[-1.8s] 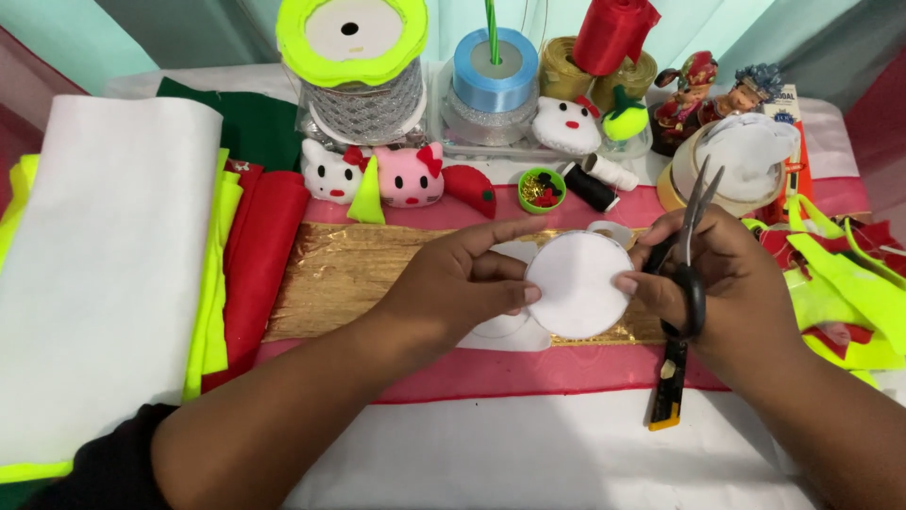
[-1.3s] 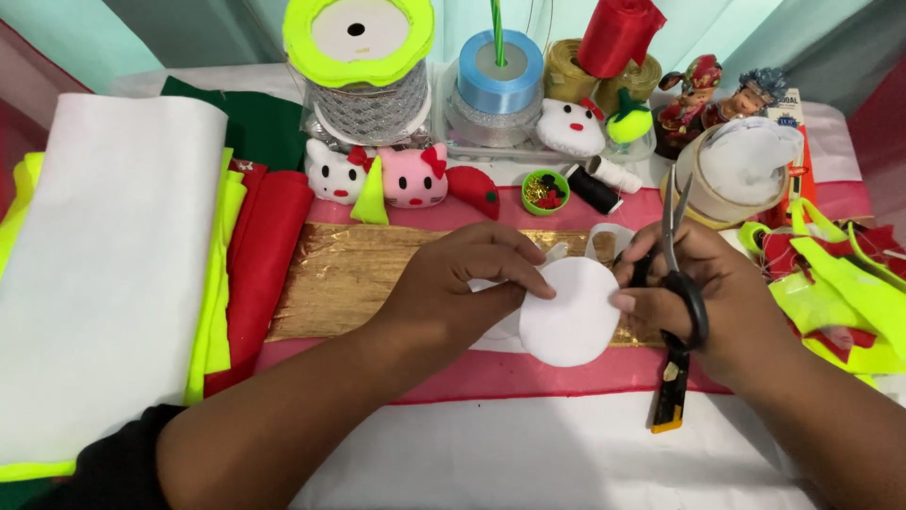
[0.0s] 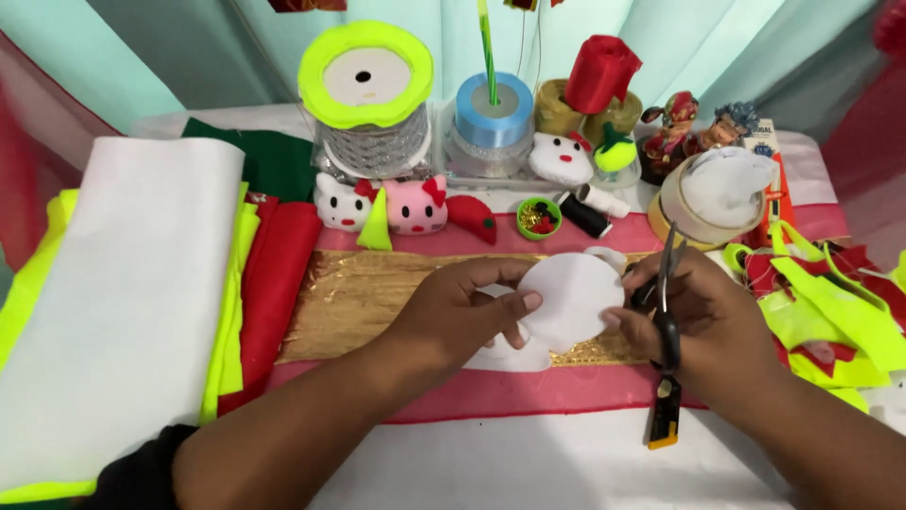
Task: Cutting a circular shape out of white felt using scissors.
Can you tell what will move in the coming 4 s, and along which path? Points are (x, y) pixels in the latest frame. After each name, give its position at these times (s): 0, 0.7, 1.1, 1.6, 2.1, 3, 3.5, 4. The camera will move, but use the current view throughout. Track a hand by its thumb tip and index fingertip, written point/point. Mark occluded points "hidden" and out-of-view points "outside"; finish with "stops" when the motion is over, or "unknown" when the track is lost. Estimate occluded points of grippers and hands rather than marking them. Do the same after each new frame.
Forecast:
black-handled scissors: (662, 306) (662, 292) (668, 314) (659, 301) (643, 308) (629, 316) (629, 309) (655, 294)
white felt circle: (571, 300) (561, 306) (560, 305) (553, 300) (558, 328) (550, 329) (547, 325) (568, 323)
left hand: (539, 297)/(550, 279) (553, 352)/(545, 324) (552, 318)/(548, 305) (541, 315)/(548, 294) (544, 332)/(566, 276) (550, 343)/(568, 274) (552, 340)/(558, 267) (543, 336)/(579, 276)
right hand: (612, 323)/(633, 290) (608, 319)/(626, 271) (608, 331)/(631, 289) (605, 328)/(628, 263) (596, 335)/(606, 276) (582, 346)/(589, 290) (585, 345)/(589, 285) (606, 323)/(626, 277)

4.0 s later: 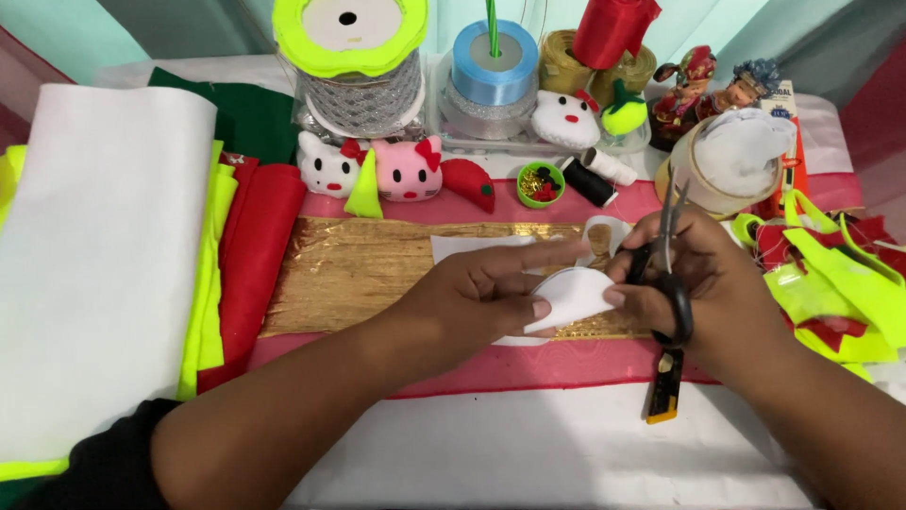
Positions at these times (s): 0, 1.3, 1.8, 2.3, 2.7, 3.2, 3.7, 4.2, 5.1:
black-handled scissors: (665, 266) (671, 262) (666, 257) (655, 265) (632, 278) (589, 314) (695, 255) (660, 277) (656, 270)
white felt circle: (572, 297) (584, 295) (582, 287) (549, 248) (545, 241) (482, 216) (539, 272) (572, 286) (584, 288)
looped white felt offcut: (600, 238) (600, 238) (600, 238) (600, 238) (600, 238) (569, 264) (653, 214) (668, 221) (668, 221)
left hand: (546, 311)/(586, 247) (554, 329)/(583, 311) (554, 318)/(574, 223) (527, 268)/(525, 167) (516, 218)/(543, 220) (455, 216)/(493, 192) (501, 258)/(533, 236) (532, 312)/(565, 241) (475, 256)/(499, 204)
right hand: (611, 297)/(634, 249) (613, 298)/(637, 252) (613, 281)/(639, 246) (606, 295)/(621, 258) (595, 312)/(599, 278) (576, 330)/(556, 284) (640, 245)/(671, 190) (607, 288)/(615, 243) (619, 284)/(625, 256)

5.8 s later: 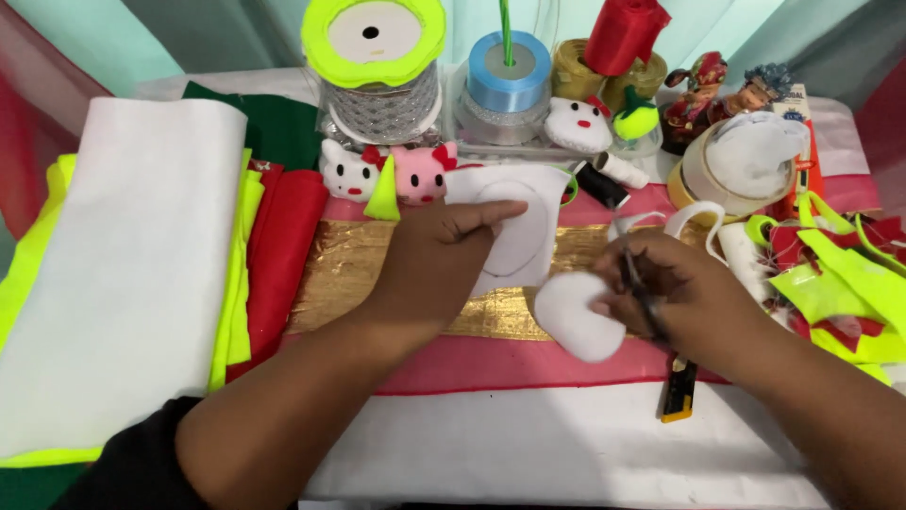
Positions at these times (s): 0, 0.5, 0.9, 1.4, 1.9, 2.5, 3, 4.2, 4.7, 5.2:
black-handled scissors: (636, 283) (659, 278) (647, 285) (646, 294) (637, 303) (631, 304) stops
white felt circle: (579, 315) (601, 325) stops
white felt piece with traced circle: (507, 227) (549, 238) (544, 248) (542, 250) (548, 255) (551, 254) (563, 266) (556, 272) (564, 291) (563, 290)
left hand: (487, 228)/(520, 203) (530, 257)/(550, 210) (513, 262)/(550, 222) (529, 267)/(548, 211) (546, 269)/(549, 197) (542, 272)/(554, 202) (551, 291)/(565, 217) (554, 292)/(569, 216) (557, 316)/(581, 224) (557, 313)/(579, 225)
right hand: (597, 310)/(601, 271) (609, 304)/(620, 268) (603, 323)/(612, 245) (609, 333)/(608, 247) (605, 347)/(601, 307) (603, 344)/(608, 319) (607, 350)/(630, 331) (602, 346)/(631, 326) (609, 350)/(587, 285) (602, 352)/(592, 311)

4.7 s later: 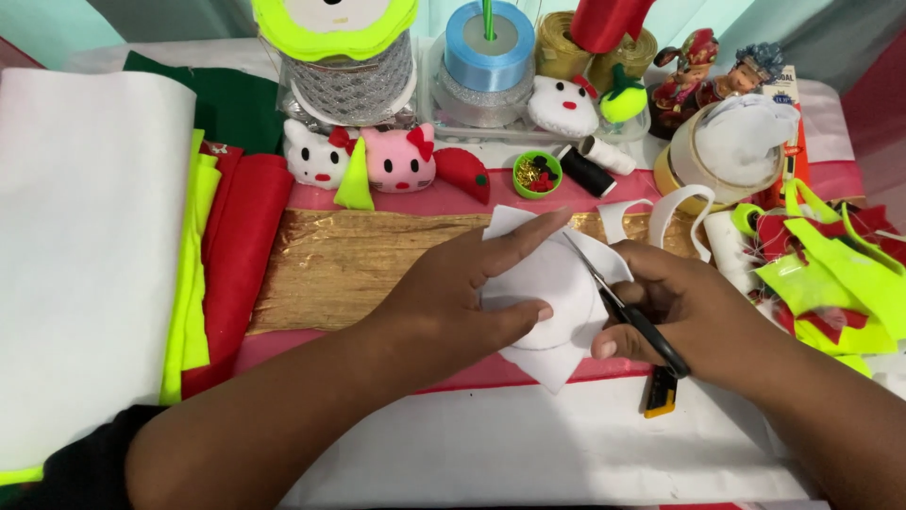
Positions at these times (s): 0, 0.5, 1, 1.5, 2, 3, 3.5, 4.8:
black-handled scissors: (620, 305) (618, 302) (615, 302) (612, 302) (622, 322) (614, 316) (619, 327) (614, 330)
white felt piece with traced circle: (548, 295) (546, 294) (539, 291) (531, 292) (536, 317) (520, 311) (518, 331) (511, 335)
left hand: (539, 314)/(565, 213) (539, 311)/(564, 214) (533, 310)/(561, 208) (517, 292)/(550, 210) (520, 318)/(575, 228) (501, 308)/(559, 229) (499, 330)/(571, 244) (494, 336)/(575, 254)
right hand: (593, 347)/(571, 276) (587, 348)/(576, 305) (587, 349)/(584, 310) (584, 351)/(598, 321) (597, 361)/(582, 320) (590, 361)/(577, 317) (594, 371)/(586, 320) (587, 377)/(578, 337)

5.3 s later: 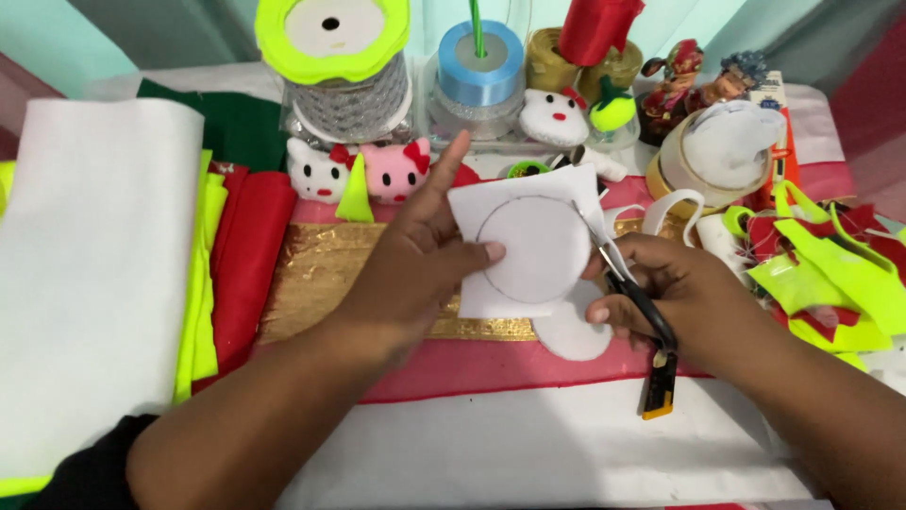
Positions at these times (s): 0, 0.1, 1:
black-handled scissors: (620, 276) (620, 277) (699, 306)
white felt piece with traced circle: (531, 245) (532, 245) (493, 271)
left hand: (498, 248)/(460, 136) (513, 265)/(494, 157) (480, 268)/(509, 239)
right hand: (588, 316)/(593, 284) (584, 314)/(590, 283) (692, 377)/(701, 266)

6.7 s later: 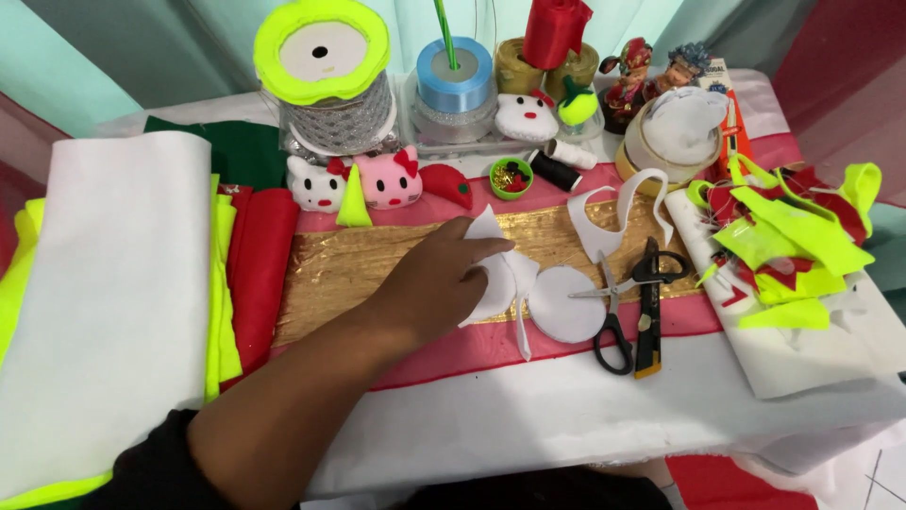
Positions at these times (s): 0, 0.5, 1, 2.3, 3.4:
black-handled scissors: (620, 297) (618, 295) (627, 293) (553, 253) (557, 254)
white felt piece with traced circle: (495, 272) (491, 256) (487, 238) (485, 226) (490, 230)
black and yellow utility knife: (648, 312) (648, 312) (662, 323) (689, 355) (689, 355)
left hand: (474, 269)/(505, 246) (467, 256)/(510, 234) (475, 241)/(502, 209) (497, 235)/(491, 180) (503, 245)/(497, 183)

